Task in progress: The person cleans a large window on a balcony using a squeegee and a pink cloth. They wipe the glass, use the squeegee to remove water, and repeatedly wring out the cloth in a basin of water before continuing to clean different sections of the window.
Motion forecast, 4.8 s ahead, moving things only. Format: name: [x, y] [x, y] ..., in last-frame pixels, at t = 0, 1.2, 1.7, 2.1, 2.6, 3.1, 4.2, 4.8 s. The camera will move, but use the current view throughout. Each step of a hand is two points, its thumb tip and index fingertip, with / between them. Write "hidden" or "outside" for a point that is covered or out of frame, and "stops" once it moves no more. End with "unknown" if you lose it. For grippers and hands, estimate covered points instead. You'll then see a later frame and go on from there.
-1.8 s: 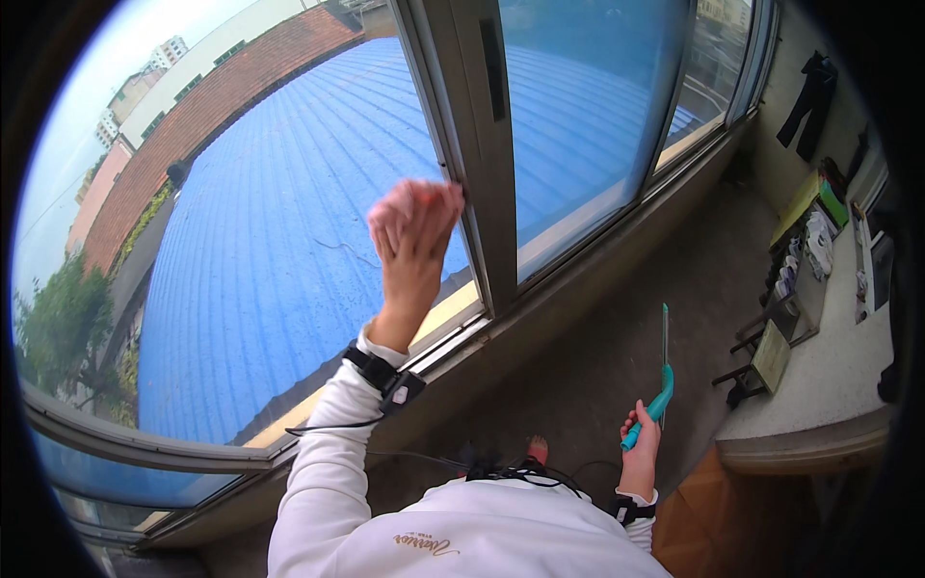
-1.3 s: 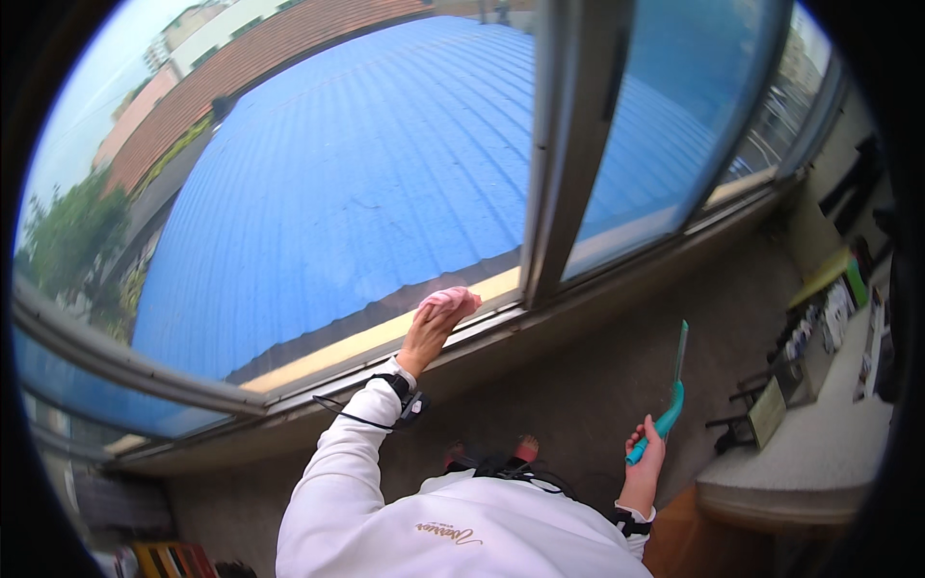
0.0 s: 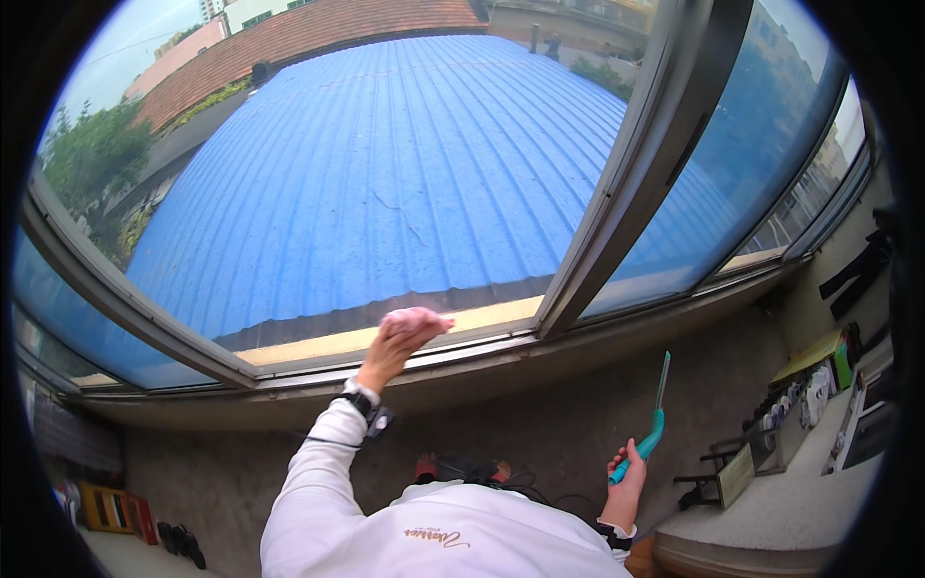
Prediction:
pink cloth: [416, 322] [260, 327] [93, 241] [285, 316] [42, 202] [170, 336] hidden [429, 103]
teal squeegee: [656, 428] [633, 388] [595, 381] [585, 394] [602, 379] [614, 386] [632, 402] [641, 391]
left hand: [403, 340]/[441, 325] [270, 343]/[291, 320] [130, 243]/[100, 223] [287, 326]/[309, 315] [69, 211]/[58, 181] [192, 330]/[173, 310] unknown
right hand: [632, 439]/[630, 445] [612, 403]/[612, 414] [573, 401]/[572, 412] [561, 413]/[559, 423] [574, 405]/[573, 413] [586, 409]/[584, 420] [603, 413]/[600, 424] [614, 404]/[612, 415]

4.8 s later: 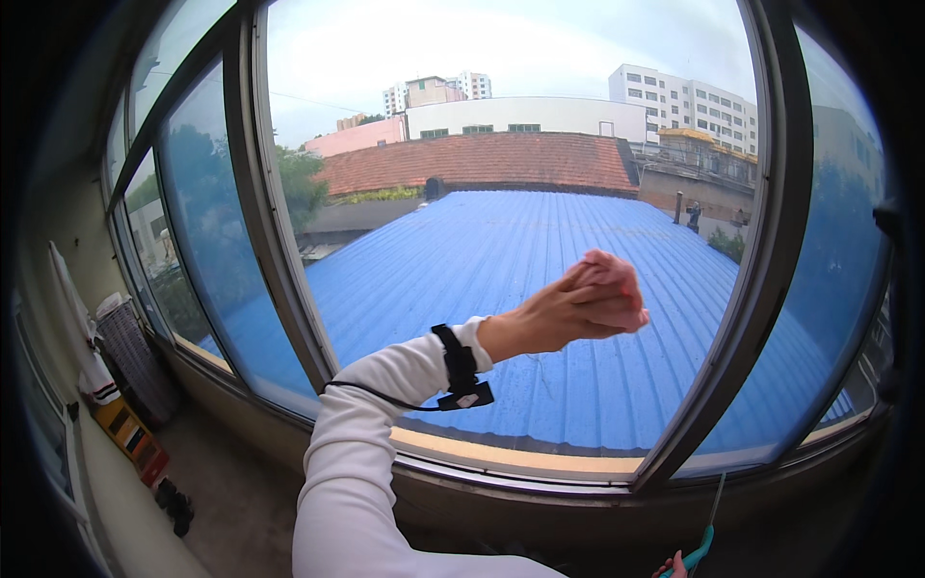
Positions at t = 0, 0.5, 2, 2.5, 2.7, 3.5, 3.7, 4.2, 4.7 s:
pink cloth: [608, 290] [308, 136] [299, 206] [369, 409] [406, 446] [562, 463] [457, 444] [531, 462] [580, 451]
teal squeegee: [705, 542] [704, 561] [697, 529] [699, 524] [700, 531] [725, 562] [714, 550] [704, 557] outside
left hand: [576, 313]/[627, 332] [339, 125]/[326, 95] [327, 216]/[318, 188] [382, 407]/[358, 397] [402, 433]/[390, 433] [548, 456]/[571, 459] [438, 431]/[456, 438] [527, 452]/[534, 455] [565, 446]/[580, 444]
right hand: [679, 551]/[674, 561] [674, 566]/[667, 576] [679, 540]/[672, 550] [681, 541]/[677, 550] [682, 549]/[678, 559] [704, 576]/outside [696, 564]/[691, 571] [684, 568]/[679, 575] outside

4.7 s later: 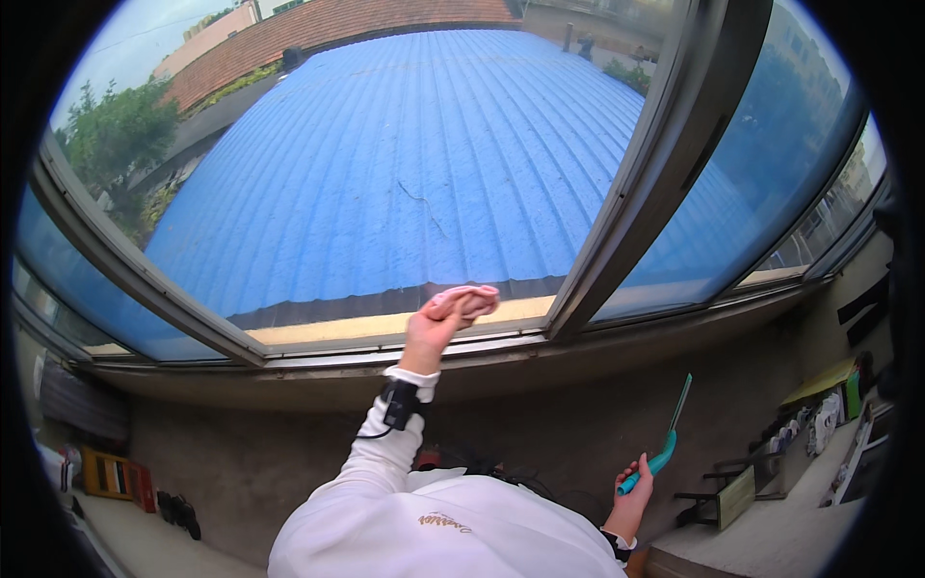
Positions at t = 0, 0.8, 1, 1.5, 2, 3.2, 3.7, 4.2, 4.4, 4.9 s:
pink cloth: [464, 301] [497, 268] [441, 313] [528, 148] [590, 140] [421, 61] [109, 208] hidden hidden hidden
teal squeegee: [669, 444] [641, 418] [657, 438] [670, 452] [663, 427] [648, 382] [650, 371] [633, 367] [638, 389] [652, 450]
left hand: [443, 297]/[461, 291] [476, 296]/[506, 275] [432, 334]/[459, 322] [517, 197]/[569, 183] [557, 158]/[602, 187] [387, 107]/[438, 116] [138, 186]/[108, 178] unknown
right hand: [647, 451]/[641, 461] [619, 428]/[617, 435] [632, 446]/[629, 451] [645, 453]/[640, 459] [638, 426]/[632, 434] [618, 390]/[615, 402] [615, 387]/[614, 395] [599, 375]/[596, 383] [605, 388]/[600, 397] [624, 441]/[616, 448]

